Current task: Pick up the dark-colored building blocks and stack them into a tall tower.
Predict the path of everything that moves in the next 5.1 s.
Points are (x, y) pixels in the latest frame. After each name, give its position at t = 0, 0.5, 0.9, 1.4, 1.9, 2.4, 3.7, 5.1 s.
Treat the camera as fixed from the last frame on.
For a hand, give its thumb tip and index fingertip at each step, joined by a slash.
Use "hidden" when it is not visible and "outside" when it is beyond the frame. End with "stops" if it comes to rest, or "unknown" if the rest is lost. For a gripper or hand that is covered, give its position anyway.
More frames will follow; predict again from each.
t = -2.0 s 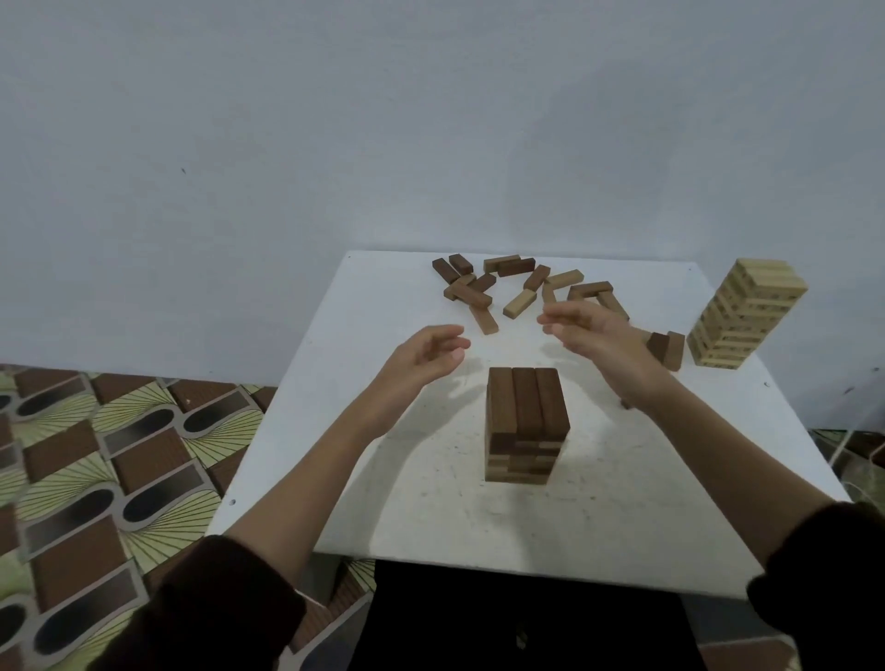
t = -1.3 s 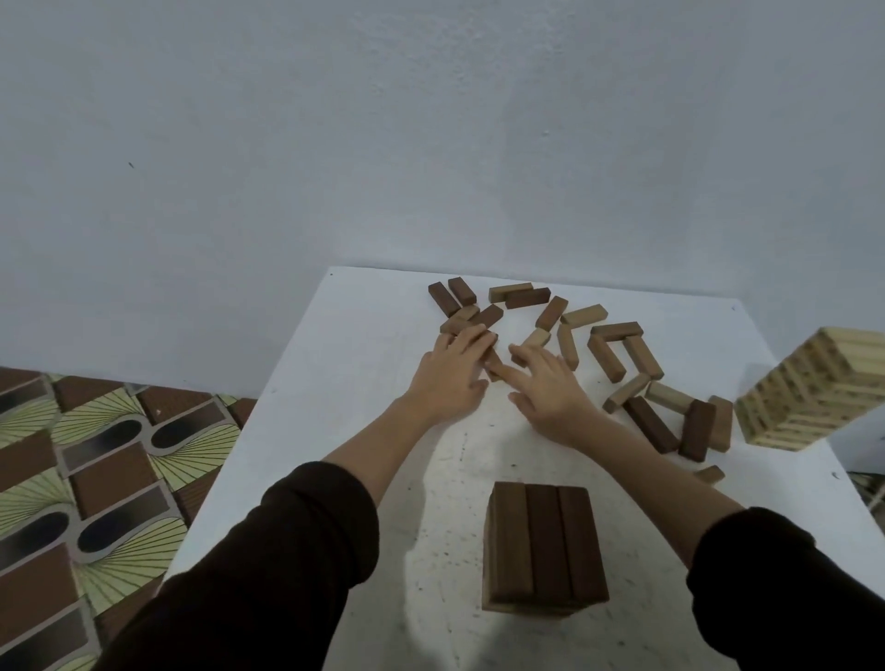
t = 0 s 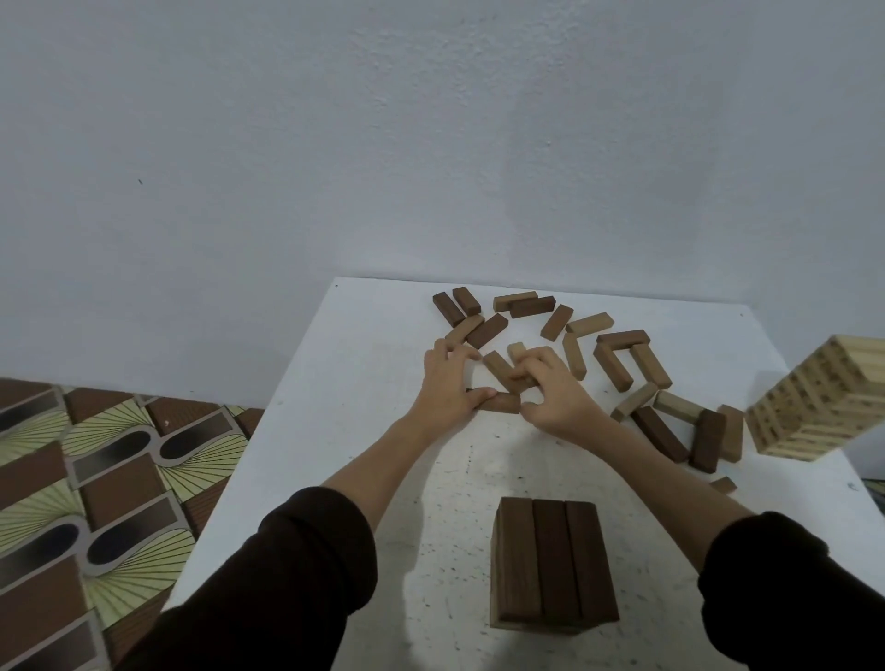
reddish-brown wooden block: (499, 403) (506, 419) (506, 422) (526, 404) (565, 540) (572, 594) (567, 583) (562, 587)
tan wooden block: (502, 372) (500, 399) (504, 405) (521, 383) (556, 500) (560, 549) stops
pale wooden block: (519, 354) (505, 384) (507, 389) (522, 366) (555, 464) (555, 510) stops
left hand: (495, 390)/(483, 366) (503, 425)/(473, 350) (499, 438)/(489, 358) (511, 418)/(501, 324) (550, 563)/(522, 396) (558, 621)/(529, 449) (573, 626)/(491, 466) (568, 640)/(501, 440)
right hand: (512, 403)/(511, 382) (503, 438)/(505, 350) (508, 429)/(508, 362) (532, 413)/(530, 332) (569, 558)/(564, 417) (569, 592)/(574, 459) (573, 621)/(608, 473) (556, 595)/(592, 450)

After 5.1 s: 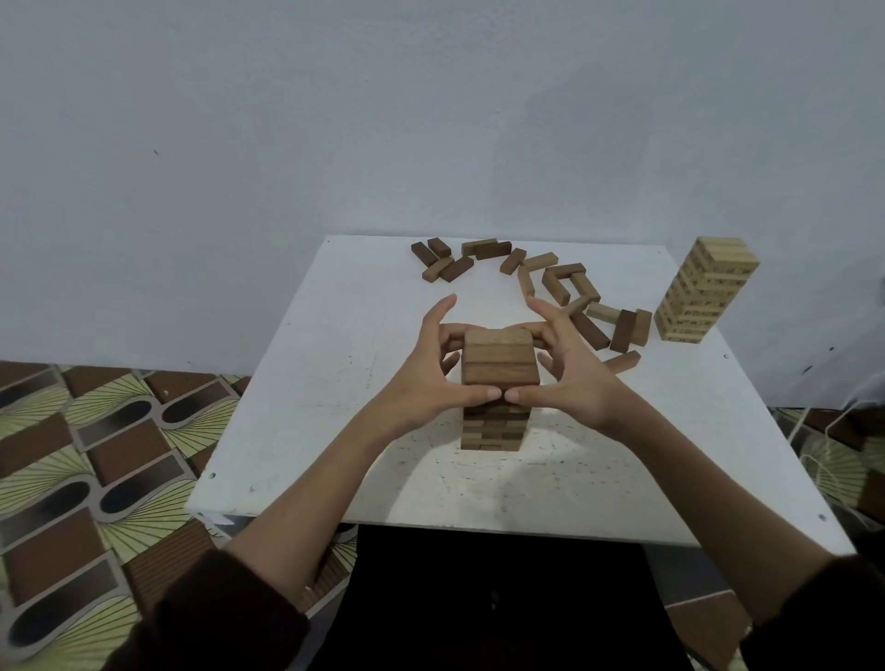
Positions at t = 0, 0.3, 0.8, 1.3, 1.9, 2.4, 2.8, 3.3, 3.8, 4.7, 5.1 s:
dark brown wooden block: (456, 268) (456, 268) (456, 268) (456, 268) (456, 268) (456, 268) (456, 268) (461, 265) (464, 298) (458, 308) (455, 305)
tan wooden block: (526, 282) (526, 282) (526, 282) (526, 282) (526, 282) (526, 282) (526, 282) (512, 274) (481, 288) (481, 300) (472, 300)
brown wooden block: (556, 288) (556, 288) (556, 288) (556, 288) (556, 288) (556, 288) (556, 288) (529, 291) (502, 294) (495, 296) (501, 302)

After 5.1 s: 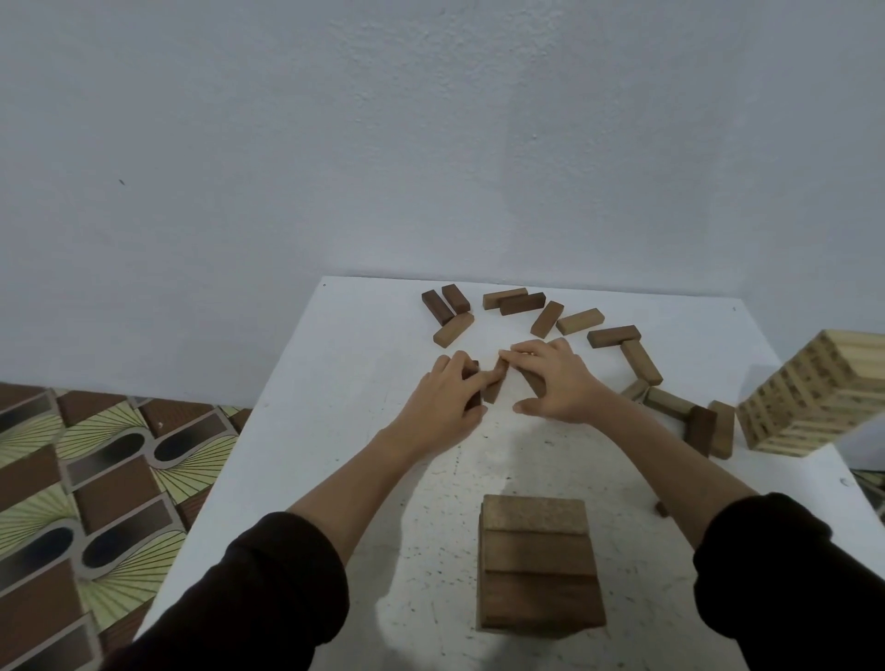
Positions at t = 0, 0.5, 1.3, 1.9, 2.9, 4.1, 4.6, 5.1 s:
dark brown wooden block: (473, 380) (482, 372) (476, 387) (480, 369) (507, 561) (505, 555) stops
tan wooden block: (495, 380) (493, 376) (492, 388) (505, 369) (545, 554) stops
brown wooden block: (532, 379) (527, 380) (510, 387) (530, 367) (582, 557) stops
left hand: (482, 398)/(498, 364) (484, 396)/(489, 392) (494, 424)/(482, 344) (501, 409)/(489, 290) (533, 621)/(500, 424) (574, 662)/(492, 438) (448, 573)/(510, 472) (443, 500)/(481, 447)
right hand: (509, 400)/(499, 343) (507, 406)/(507, 359) (494, 415)/(492, 350) (510, 405)/(502, 311) (562, 626)/(561, 440) (538, 612)/(556, 437) (634, 541)/(565, 505) (653, 532)/(567, 479)

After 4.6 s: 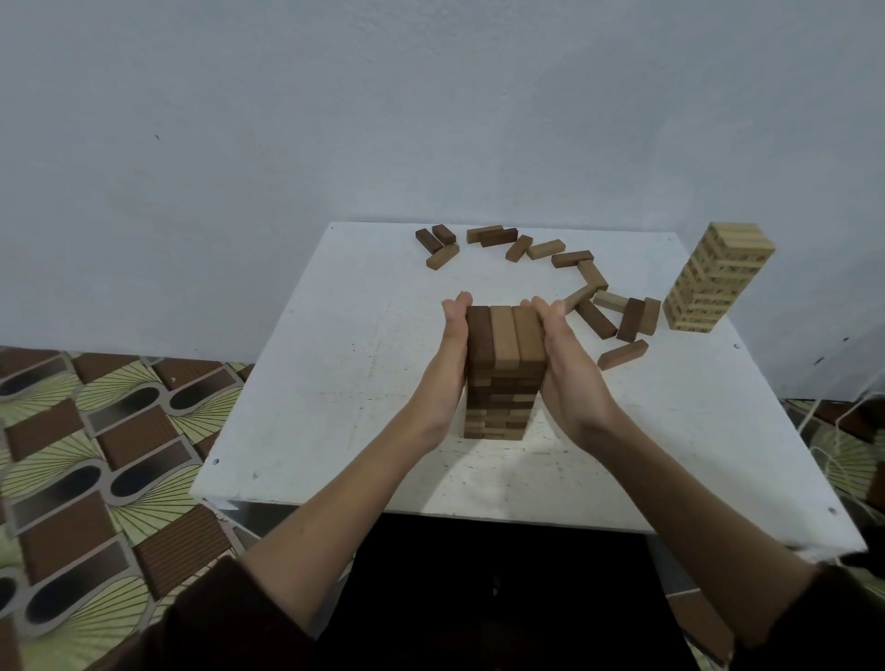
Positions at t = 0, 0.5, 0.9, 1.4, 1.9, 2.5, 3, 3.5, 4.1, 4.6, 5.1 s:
pale wooden block: (578, 296) (578, 296) (578, 296) (539, 286) (526, 280) (483, 279) (483, 295) (469, 293) (494, 296) stops
dark brown wooden block: (596, 318) (596, 318) (596, 318) (596, 318) (596, 318) (519, 308) (511, 305) (512, 316) (503, 317) (489, 319) (489, 318)
pale wooden block: (610, 302) (610, 302) (610, 302) (610, 302) hidden hidden (512, 293) (511, 304) (495, 305) stops
left hand: (444, 295)/(483, 284) (439, 300)/(464, 294) (402, 277)/(433, 284) (444, 306)/(448, 307) (504, 304)/(518, 271) (484, 286)/(476, 287) (502, 308)/(491, 288) (463, 295)/(466, 287) (499, 307)/(489, 289) (486, 328)/(473, 276) (483, 328)/(471, 271)
right hand: (565, 332)/(522, 324) (569, 301)/(523, 302) (579, 323)/(559, 308) (564, 322)/(538, 288) (583, 309)/(583, 310) (528, 309)/(514, 296) (511, 309)/(508, 283) (508, 324)/(503, 297) (492, 322)/(501, 275) (495, 331)/(500, 281) (493, 334)/(503, 272)

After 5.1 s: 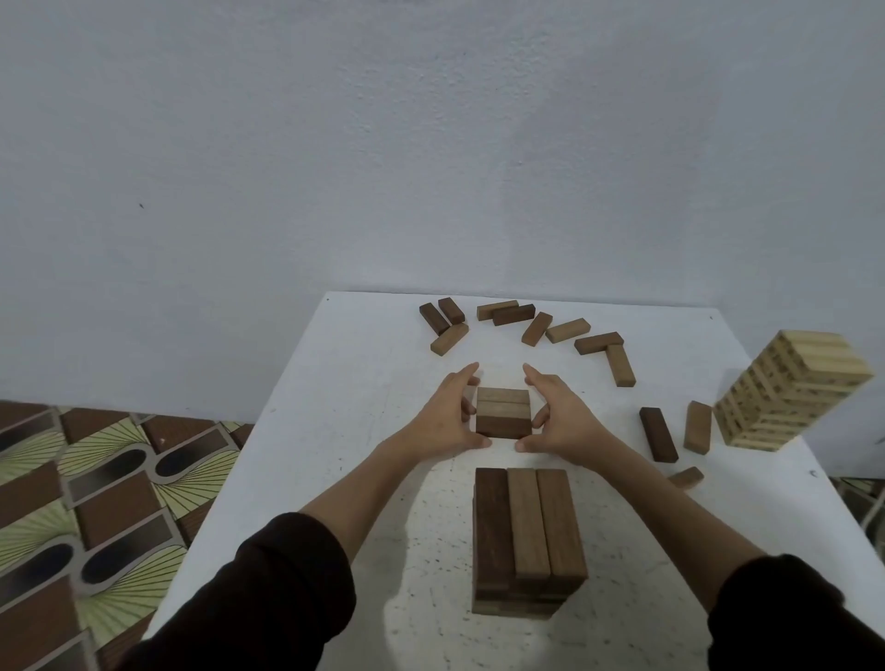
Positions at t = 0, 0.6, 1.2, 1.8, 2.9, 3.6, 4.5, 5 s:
pale wooden block: (503, 396) (507, 383) (535, 387) (527, 480) stops
dark brown wooden block: (503, 426) (507, 416) (541, 442) (534, 545) stops
pale wooden block: (503, 410) (507, 398) (539, 413) (532, 512) stops
left hand: (495, 440)/(481, 364) (496, 430)/(479, 349) (520, 466)/(483, 328) (518, 582)/(476, 409) unknown
right hand: (507, 444)/(518, 364) (518, 430)/(521, 348) (551, 476)/(567, 329) (551, 577)/(554, 419) (641, 507)/(580, 424) (523, 596)/(563, 429) (522, 587)/(543, 427) unknown

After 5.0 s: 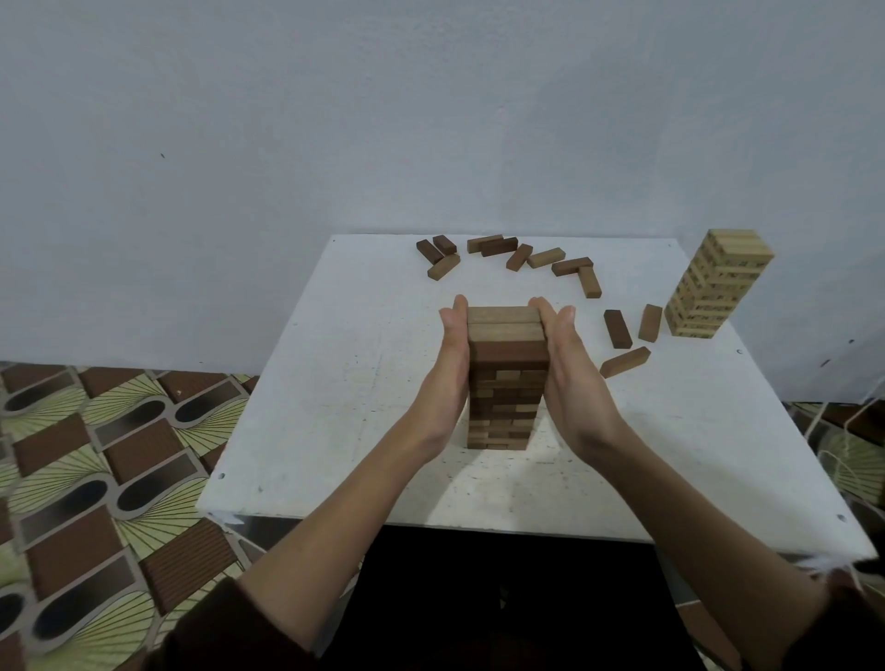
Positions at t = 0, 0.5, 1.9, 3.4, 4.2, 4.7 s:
dark brown wooden block: (617, 328) (617, 328) (495, 315) (475, 309) (475, 315) (474, 268)
tan wooden block: (650, 322) (650, 322) (504, 295) (490, 303) (489, 310) (492, 260)
reddish-brown wooden block: (625, 361) (625, 361) (503, 334) (505, 311) (504, 313) (510, 264)

